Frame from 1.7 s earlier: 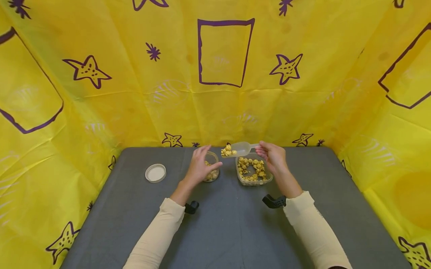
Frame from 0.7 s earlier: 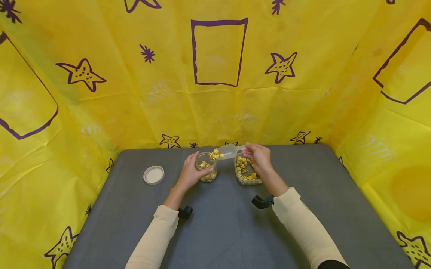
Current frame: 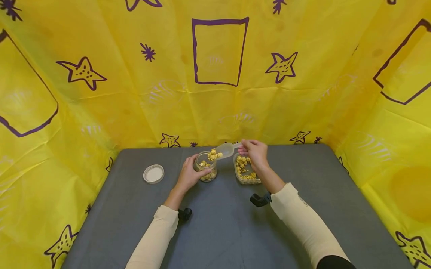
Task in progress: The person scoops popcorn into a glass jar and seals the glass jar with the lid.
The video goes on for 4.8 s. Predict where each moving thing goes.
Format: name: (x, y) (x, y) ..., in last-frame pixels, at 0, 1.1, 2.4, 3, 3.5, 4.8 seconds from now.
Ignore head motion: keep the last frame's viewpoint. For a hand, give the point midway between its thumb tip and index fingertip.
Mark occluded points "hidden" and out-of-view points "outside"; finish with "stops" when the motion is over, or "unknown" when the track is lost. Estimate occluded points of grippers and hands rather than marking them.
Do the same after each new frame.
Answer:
translucent plastic scoop: (225, 151) (219, 152) (224, 148) (236, 144) (247, 146) (261, 154)
left hand: (201, 163) (201, 163) (201, 159) (205, 152) (215, 150) (237, 167)
right hand: (239, 141) (228, 138) (239, 136) (253, 133) (265, 134) (280, 144)

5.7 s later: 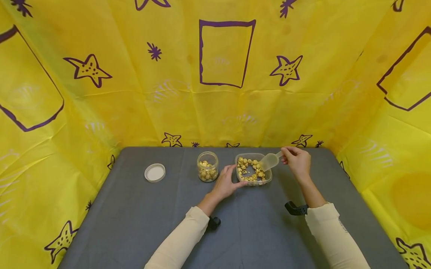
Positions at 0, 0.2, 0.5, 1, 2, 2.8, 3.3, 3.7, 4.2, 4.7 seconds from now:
translucent plastic scoop: (269, 161) (269, 163) (267, 166) (261, 169) (259, 171) (256, 172) (258, 171) (260, 170) (262, 166) (262, 165)
right hand: (281, 148) (277, 150) (274, 153) (275, 159) (276, 166) (271, 167) (276, 167) (278, 166) (280, 164) (281, 162)

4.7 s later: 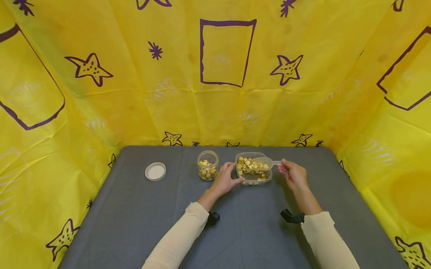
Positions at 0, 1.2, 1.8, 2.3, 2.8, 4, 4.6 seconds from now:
translucent plastic scoop: (263, 164) (262, 156) (257, 152) (250, 149) (246, 149) (232, 150) (229, 150)
left hand: (239, 171) (237, 163) (231, 158) (222, 155) (215, 154) (203, 160) (203, 162)
right hand: (281, 161) (280, 152) (275, 147) (269, 145) (264, 143) (249, 143) (245, 141)

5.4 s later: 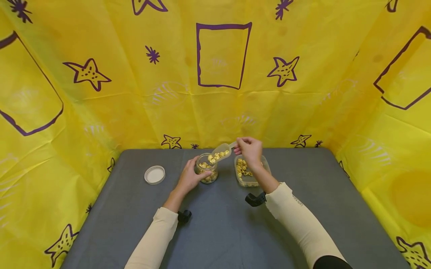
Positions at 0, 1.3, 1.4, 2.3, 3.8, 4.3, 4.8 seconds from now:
translucent plastic scoop: (222, 152) (221, 152) (222, 152) (227, 151) (248, 150) (253, 151) (259, 152)
left hand: (202, 165) (203, 165) (202, 165) (202, 164) (208, 157) (215, 157) (221, 157)
right hand: (235, 139) (232, 138) (234, 138) (241, 139) (266, 139) (273, 141) (279, 144)

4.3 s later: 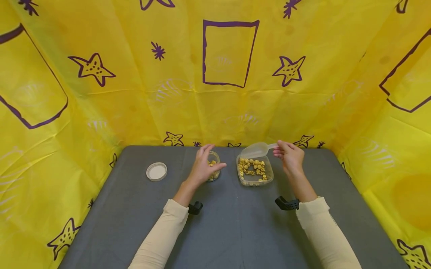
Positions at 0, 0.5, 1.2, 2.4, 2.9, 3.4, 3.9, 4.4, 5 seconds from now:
translucent plastic scoop: (257, 150) (263, 152) (264, 155) (266, 159) (261, 164) (260, 171) stops
left hand: (218, 155) (224, 155) (238, 164) (241, 172) stops
right hand: (277, 141) (282, 144) (283, 147) (269, 152) (276, 158) (273, 165) (273, 168) stops

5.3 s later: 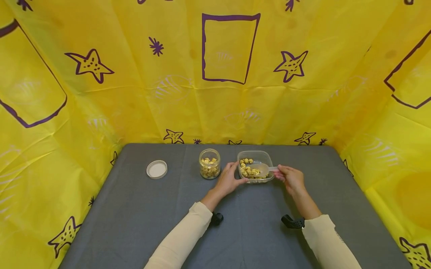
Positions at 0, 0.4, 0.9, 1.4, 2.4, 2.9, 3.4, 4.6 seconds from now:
translucent plastic scoop: (261, 170) (263, 169) (262, 169) (260, 172) (265, 167) (266, 164) (266, 160) (261, 155)
left hand: (242, 170) (241, 170) (242, 171) (242, 170) (242, 170) (242, 169) (240, 166) (234, 158)
right hand: (277, 167) (281, 166) (277, 164) (274, 168) (283, 165) (285, 162) (284, 158) (278, 150)

